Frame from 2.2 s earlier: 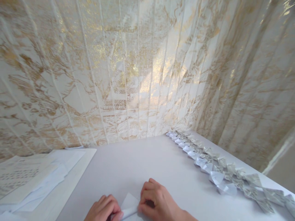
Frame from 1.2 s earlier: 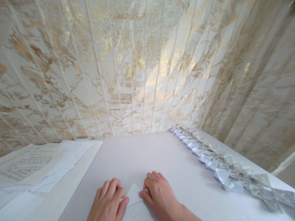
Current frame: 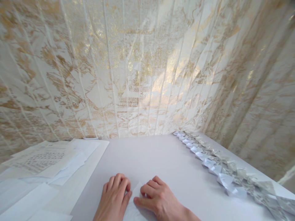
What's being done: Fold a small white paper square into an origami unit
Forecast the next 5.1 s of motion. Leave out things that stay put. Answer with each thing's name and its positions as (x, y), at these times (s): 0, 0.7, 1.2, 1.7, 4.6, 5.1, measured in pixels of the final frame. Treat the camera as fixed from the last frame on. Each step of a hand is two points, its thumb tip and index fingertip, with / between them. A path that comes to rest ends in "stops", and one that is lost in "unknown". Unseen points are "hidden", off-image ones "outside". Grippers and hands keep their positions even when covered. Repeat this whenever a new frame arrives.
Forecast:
small white origami paper: (136, 204) (140, 202) (141, 200) (137, 198) (135, 188) (135, 186)
left hand: (128, 190)/(130, 193) (126, 191)/(130, 193) (134, 197)/(135, 197) (129, 191)/(134, 194) unknown
right hand: (139, 202)/(137, 204) (157, 200)/(151, 203) (157, 200)/(145, 195) (144, 199)/(139, 196) (138, 184)/(138, 190) (140, 183)/(138, 190)

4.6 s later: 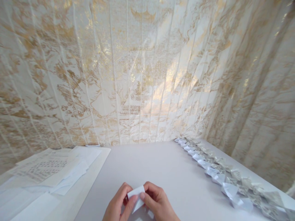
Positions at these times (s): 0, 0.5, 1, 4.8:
small white origami paper: (137, 198) (137, 196) (134, 203) (140, 203)
right hand: (141, 193)/(140, 200) (143, 193)/(140, 200) (141, 200)/(138, 205) (141, 191)/(147, 193)

